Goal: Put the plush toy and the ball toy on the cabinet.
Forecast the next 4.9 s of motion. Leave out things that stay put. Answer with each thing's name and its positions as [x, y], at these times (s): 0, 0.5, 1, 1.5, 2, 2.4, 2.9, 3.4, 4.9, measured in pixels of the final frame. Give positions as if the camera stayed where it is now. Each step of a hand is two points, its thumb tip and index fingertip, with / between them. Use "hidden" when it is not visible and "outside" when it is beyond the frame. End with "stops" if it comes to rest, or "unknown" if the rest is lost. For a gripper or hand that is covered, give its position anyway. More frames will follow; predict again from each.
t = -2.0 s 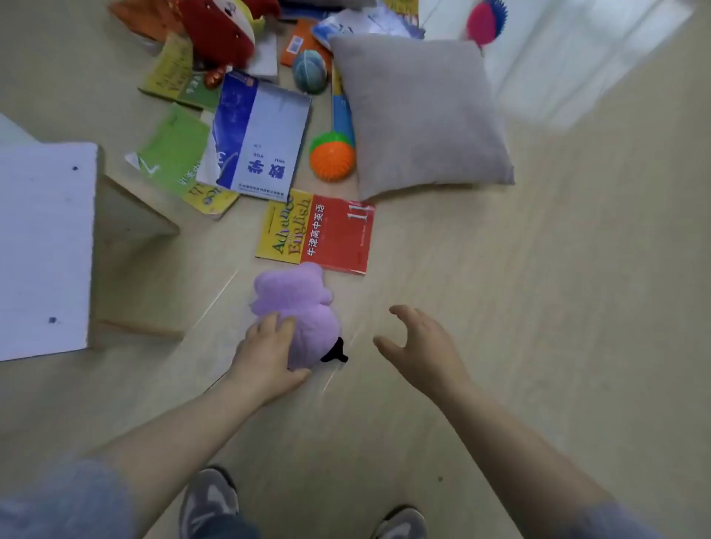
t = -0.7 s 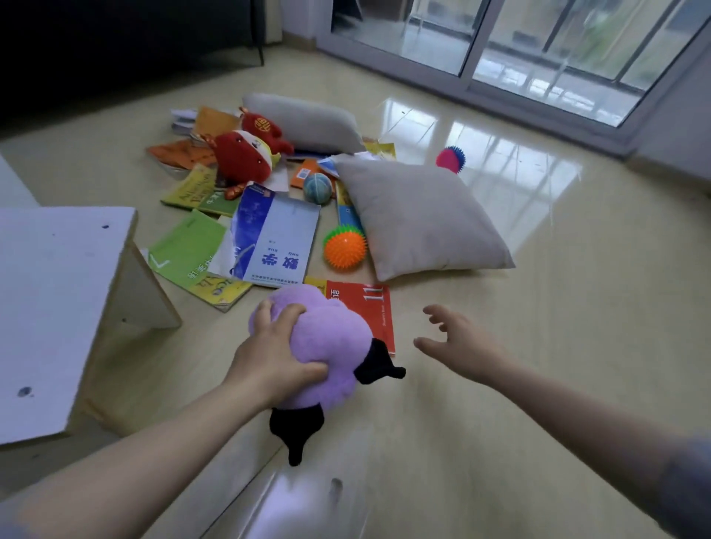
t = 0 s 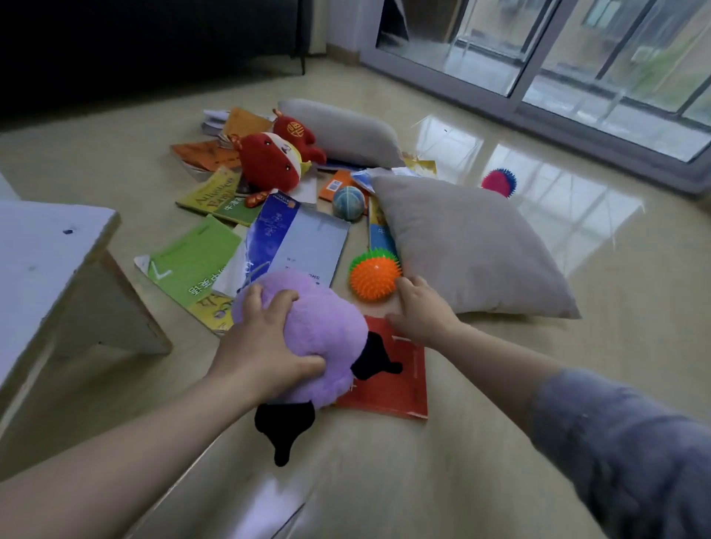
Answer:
purple plush toy with black ears: [306, 339] [284, 353] [285, 347] [284, 350] [321, 266] hidden hidden hidden hidden
orange and green spiky ball: [374, 276] [374, 279] [372, 303] [374, 316] [474, 264] hidden hidden hidden hidden
left hand: [321, 360]/[296, 293] [295, 368]/[285, 311] [295, 364]/[279, 312] [293, 367]/[280, 312] [338, 258]/[318, 210] unknown
right hand: [388, 317]/[397, 293] [367, 307]/[375, 268] [361, 326]/[373, 272] [363, 334]/[385, 284] [478, 238]/[514, 190] unknown

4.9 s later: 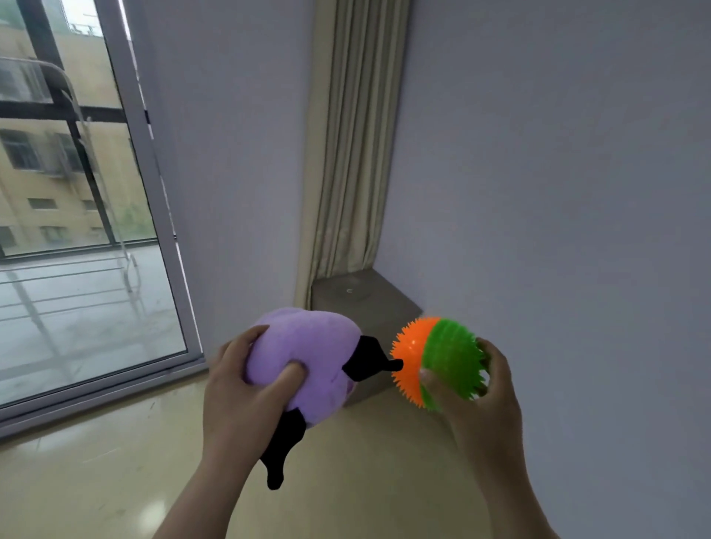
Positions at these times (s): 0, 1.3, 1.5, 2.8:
purple plush toy with black ears: [304, 365] [348, 212] [344, 211] [322, 251]
orange and green spiky ball: [439, 362] [392, 219] [385, 224] [351, 281]
left hand: [296, 367]/[275, 324] [346, 212]/[337, 208] [342, 211]/[337, 207] [321, 250]/[308, 250]
right hand: [422, 376]/[467, 333] [386, 217]/[402, 211] [380, 221]/[394, 216] [347, 280]/[353, 275]

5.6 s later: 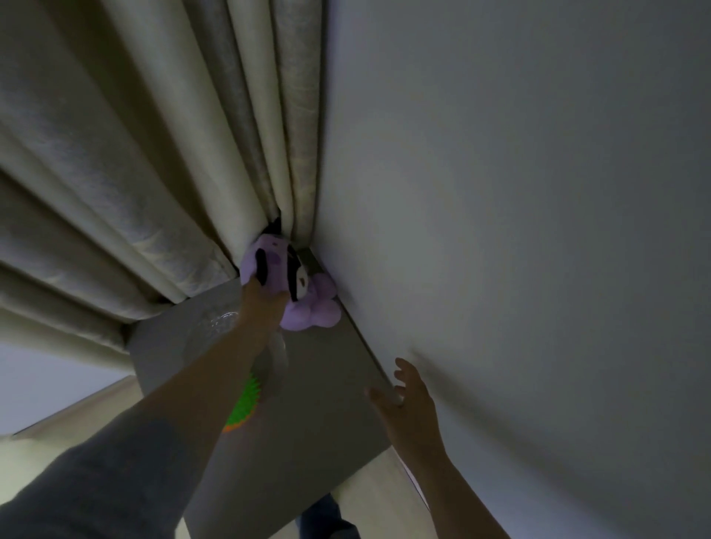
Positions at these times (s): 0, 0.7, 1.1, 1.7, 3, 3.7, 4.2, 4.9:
left hand: [288, 289]/[268, 275] [237, 347]/[243, 342] outside unknown
right hand: [366, 385]/[395, 353] [317, 374]/[348, 331] [148, 452]/[172, 388] unknown

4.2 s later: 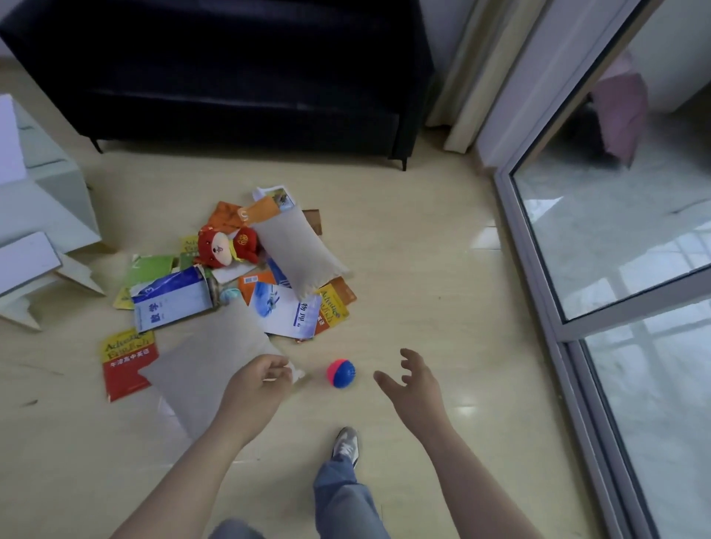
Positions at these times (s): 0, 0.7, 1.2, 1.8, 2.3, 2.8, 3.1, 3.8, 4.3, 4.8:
pink and blue spiky ball: [341, 373] [341, 373] [341, 373] [342, 350] [307, 317] [283, 301] [279, 300] [283, 300] [331, 298] [400, 283]
small teal patterned ball: [230, 297] [230, 297] [230, 297] [230, 297] [230, 297] [230, 297] [231, 293] [235, 282] [282, 285] [334, 255]
left hand: [288, 370]/[289, 360] [301, 344]/[300, 341] [312, 347]/[314, 344] [303, 339]/[305, 335] [255, 314]/[251, 309] [241, 292]/[227, 288] [243, 292]/[225, 286] [245, 287]/[227, 274] [293, 293]/[277, 273] [351, 269]/[328, 236]
right hand: [376, 370]/[401, 348] [341, 357]/[356, 343] [331, 375]/[344, 351] [331, 353]/[342, 334] [298, 323]/[306, 307] [275, 306]/[282, 291] [270, 305]/[277, 291] [274, 303]/[284, 287] [321, 293]/[336, 279] [387, 265]/[423, 245]

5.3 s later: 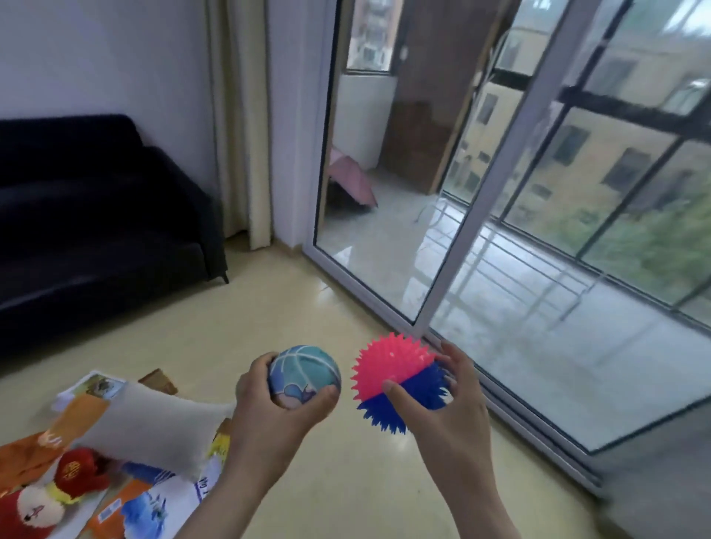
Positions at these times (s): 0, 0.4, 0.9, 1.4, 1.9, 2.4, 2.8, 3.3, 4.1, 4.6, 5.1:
pink and blue spiky ball: [401, 382] outside hidden hidden hidden hidden hidden outside outside outside outside
small teal patterned ball: [304, 378] [536, 434] hidden hidden hidden hidden outside outside outside outside outside
left hand: [335, 391]/[295, 356] [579, 465]/[525, 390] unknown
right hand: [388, 386]/[436, 338] outside unknown

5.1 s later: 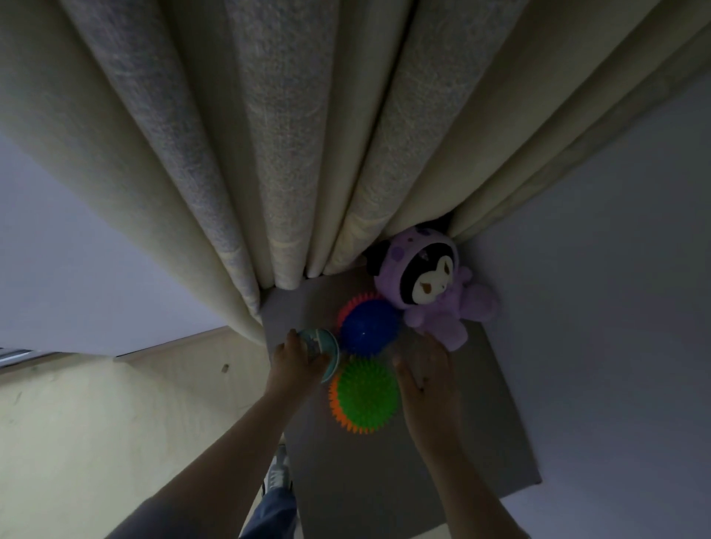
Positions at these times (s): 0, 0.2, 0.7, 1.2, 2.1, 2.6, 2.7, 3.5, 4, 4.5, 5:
small teal patterned ball: [314, 355] [317, 356] [333, 368] [311, 384] [285, 437] hidden hidden hidden hidden hidden hidden
left hand: [328, 353]/[299, 332] [330, 352]/[293, 322] [341, 355]/[319, 340] [319, 379]/[299, 363] [247, 461]/[234, 433] outside outside unknown
right hand: [400, 360]/[420, 328] [399, 364]/[421, 331] [397, 371]/[420, 343] [402, 380]/[419, 348] [355, 433]/[385, 381] outside outside unknown

